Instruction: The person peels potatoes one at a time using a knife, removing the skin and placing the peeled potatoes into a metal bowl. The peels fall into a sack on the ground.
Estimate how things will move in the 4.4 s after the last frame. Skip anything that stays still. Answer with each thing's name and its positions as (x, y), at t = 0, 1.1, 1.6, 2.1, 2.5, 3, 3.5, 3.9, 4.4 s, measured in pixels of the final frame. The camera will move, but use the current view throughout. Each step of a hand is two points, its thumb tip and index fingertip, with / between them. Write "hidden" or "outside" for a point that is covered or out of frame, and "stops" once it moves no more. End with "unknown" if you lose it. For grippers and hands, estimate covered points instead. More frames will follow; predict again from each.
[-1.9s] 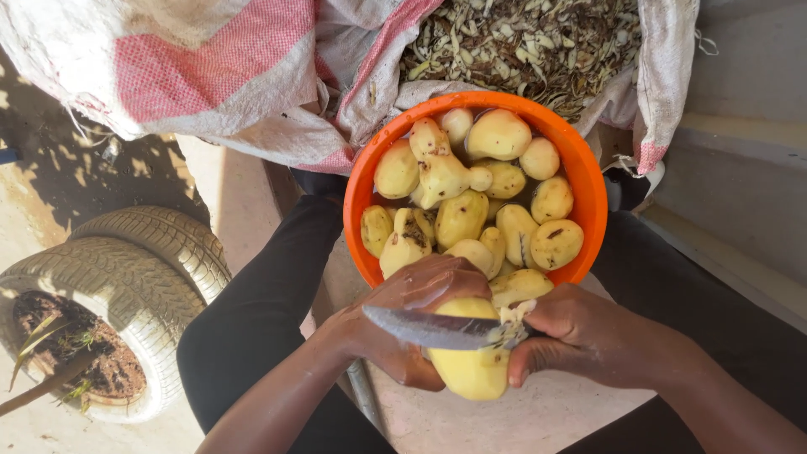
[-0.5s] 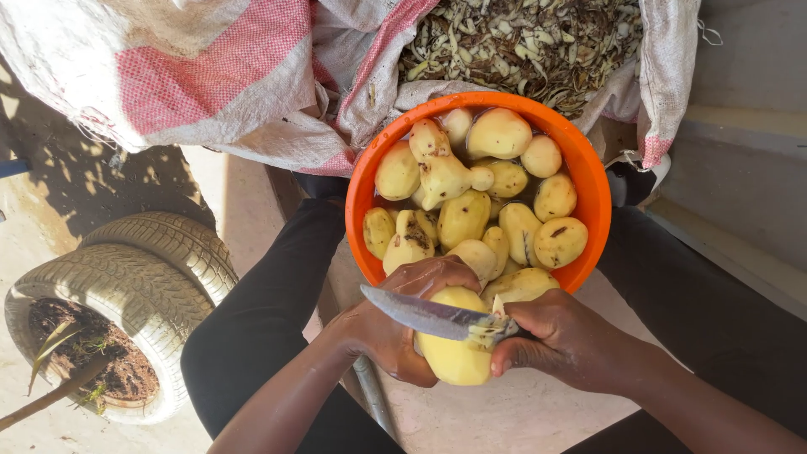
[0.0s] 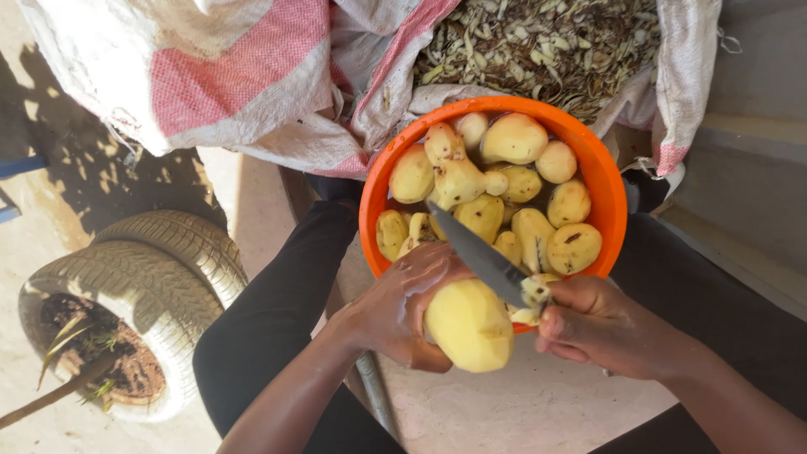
kitchen knife with black handle: (507, 280) (469, 243) (466, 234) (456, 244) (468, 237) (460, 244) (470, 243) (466, 251) (474, 237)
large long peeled potato: (469, 325) (469, 265) (459, 235) (451, 244) (450, 239) (444, 250) (449, 248) (454, 248) (458, 246)
left hand: (455, 356)/(488, 270) (466, 308)/(501, 235) (455, 178)/(484, 187) (455, 180)/(480, 197) (452, 166)/(475, 190) (456, 180)/(475, 205) (454, 171)/(480, 198) (465, 175)/(492, 203) (461, 167)/(487, 195)
right hand: (546, 318)/(541, 343) (488, 272)/(501, 289) (487, 259)/(501, 271) (469, 263)/(497, 277) (479, 260)/(495, 270) (478, 263)/(507, 279) (478, 261)/(500, 279) (479, 278)/(501, 302) (480, 270)/(504, 289)

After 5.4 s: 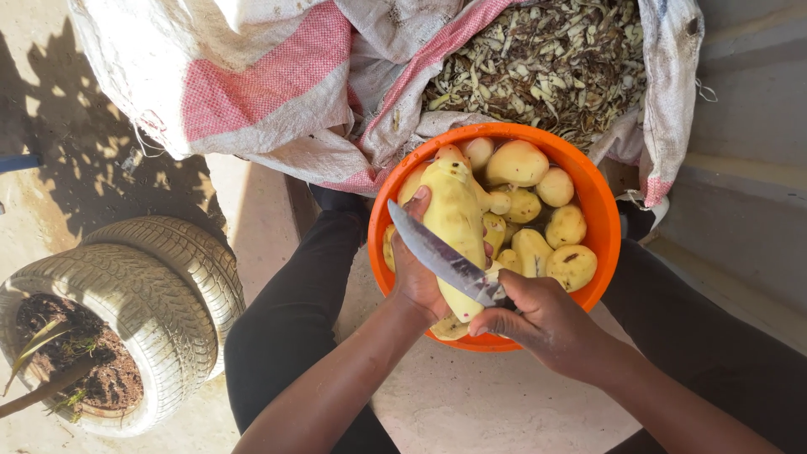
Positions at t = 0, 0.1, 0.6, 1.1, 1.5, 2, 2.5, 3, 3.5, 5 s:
kitchen knife with black handle: (472, 281) (476, 274) (445, 302) (493, 254) (474, 266) (500, 253) (504, 223) (510, 242) (500, 241) (516, 276)
large long peeled potato: (453, 240) (451, 238) (436, 228) (475, 220) (477, 231) (470, 224) (487, 243) (481, 242) (474, 243) (408, 203)
left hand: (425, 190)/(469, 201) (422, 192)/(454, 188) (460, 231)/(396, 197) (438, 196)/(492, 195) (446, 196)/(487, 198) (437, 197)/(458, 195) (472, 208)/(491, 201) (448, 208)/(473, 203) (461, 208)/(477, 204) (449, 246)/(435, 205)
right hand: (475, 320)/(479, 324) (475, 315)/(485, 311) (461, 329)/(488, 325) (491, 281)/(510, 293) (478, 290)/(507, 299) (512, 283)/(533, 320) (507, 257)/(521, 274) (514, 271)/(512, 260) (503, 266)/(506, 264) (536, 293)/(570, 340)

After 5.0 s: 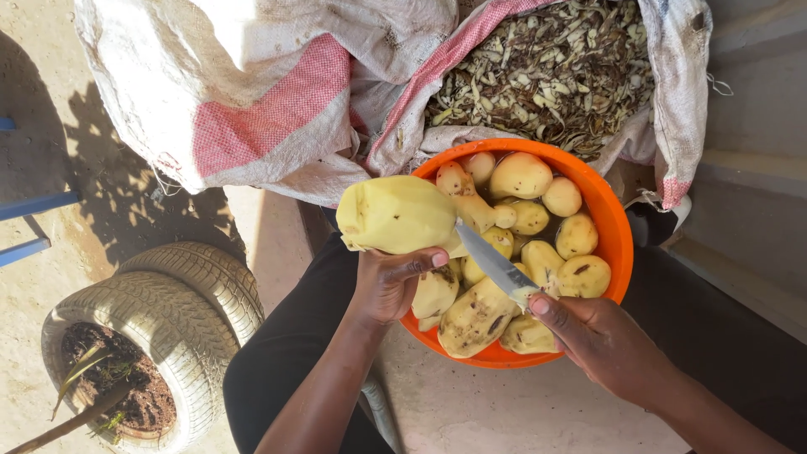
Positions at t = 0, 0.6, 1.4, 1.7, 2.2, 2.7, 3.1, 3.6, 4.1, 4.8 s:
kitchen knife with black handle: (514, 284) (506, 305) (497, 318) (515, 343) (523, 243) (526, 235) (516, 223) (476, 270) (463, 273) (465, 275)
large long peeled potato: (401, 217) (401, 219) (420, 222) (425, 233) (460, 259) (460, 256) (447, 249) (458, 253) (455, 242) (450, 240)
left hand: (443, 257)/(428, 217) (443, 254)/(420, 207) (442, 244)/(426, 199) (428, 237)/(428, 201) (493, 279)/(475, 224) (491, 279)/(461, 227) (452, 241)/(466, 201) (443, 241)/(459, 222) (448, 231)/(469, 207) (449, 221)/(467, 207)
right hand: (535, 299)/(573, 346) (514, 310)/(547, 377) (509, 316)/(513, 394) (512, 316)/(519, 386) (494, 267)/(504, 274) (499, 269)/(502, 271) (515, 260)/(510, 273) (480, 308)/(488, 317) (474, 317)/(482, 326) (478, 305)/(499, 316)

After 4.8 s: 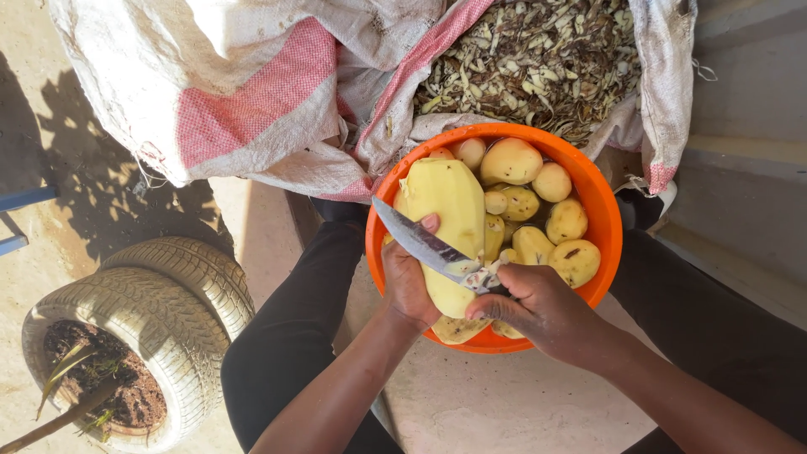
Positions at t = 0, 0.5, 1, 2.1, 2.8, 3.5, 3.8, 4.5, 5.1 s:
kitchen knife with black handle: (459, 269) (465, 283) (467, 272) (471, 257) (482, 249) (465, 267) (515, 244) (636, 169) (666, 143)
large long peeled potato: (444, 233) (467, 235) (462, 235) (472, 244) (468, 245) (473, 254) (467, 256) (518, 208) (476, 213)
left hand: (443, 214)/(461, 200) (433, 198)/(471, 189) (438, 195)/(476, 189) (453, 209)/(488, 204) (444, 205)/(490, 200) (462, 214)/(494, 217) (440, 207)/(490, 217) (505, 248)/(483, 202) (473, 271)/(472, 212)
right hand: (473, 299)/(494, 309) (486, 302)/(492, 314) (484, 304)/(502, 323) (482, 287)/(519, 305) (483, 277)/(514, 299) (483, 294)/(518, 314) (536, 241)/(532, 305) (596, 192)/(607, 229) (623, 158)/(624, 201)

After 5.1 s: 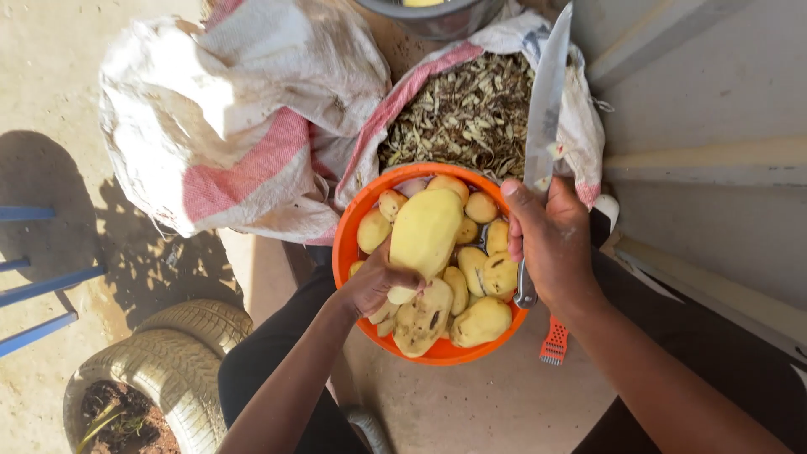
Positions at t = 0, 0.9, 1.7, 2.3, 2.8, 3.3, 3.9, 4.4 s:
kitchen knife with black handle: (538, 166) (519, 182) (530, 177) (495, 183) (437, 250) (432, 243) (452, 230) (432, 269)
medium oval peeled potato: (449, 188) (449, 188) (433, 209) (422, 225) (408, 279) (405, 269) (419, 263) (417, 269)
left hand: (424, 288)/(424, 240) (443, 195)/(450, 193) (451, 209)/(419, 178) (439, 216)/(439, 207) (418, 217)/(439, 220) (416, 219)/(440, 232) (423, 227)/(434, 233) (422, 232)/(439, 233)
right hand: (511, 181)/(521, 214) (487, 194)/(499, 220) (502, 182)/(511, 202) (473, 192)/(484, 209) (441, 269)/(463, 282) (426, 268)/(460, 276) (451, 259)/(472, 281) (440, 285)/(461, 297)

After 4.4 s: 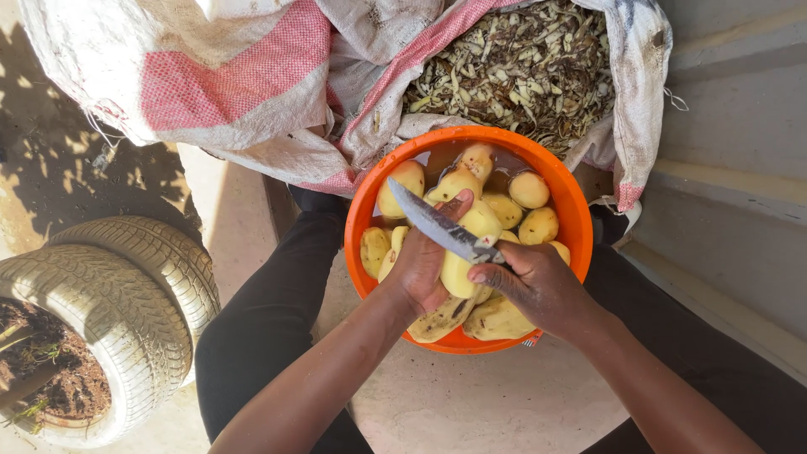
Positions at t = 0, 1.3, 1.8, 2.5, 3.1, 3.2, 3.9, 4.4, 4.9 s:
kitchen knife with black handle: (467, 245) (534, 201) (603, 175) (652, 181) (618, 184) (632, 181) (637, 176) (572, 185) (509, 220)
medium oval peeled potato: (469, 250) (492, 238) hidden hidden hidden hidden hidden hidden hidden
left hand: (466, 199)/(482, 203) (508, 268)/(501, 205) (531, 54)/(522, 48) (507, 181)/(478, 172) (503, 252)/(484, 227) (508, 249)/(475, 263) (490, 194)/(480, 164) (513, 280)/(485, 207) (488, 274)/(470, 215)
right hand: (476, 267)/(493, 281) (532, 210)/(523, 256) (589, 191)/(563, 231) (633, 189)/(590, 231) (605, 176)/(572, 220) (622, 174)/(583, 212) (623, 172)/(586, 210) (562, 184)/(543, 225) (493, 254)/(506, 272)

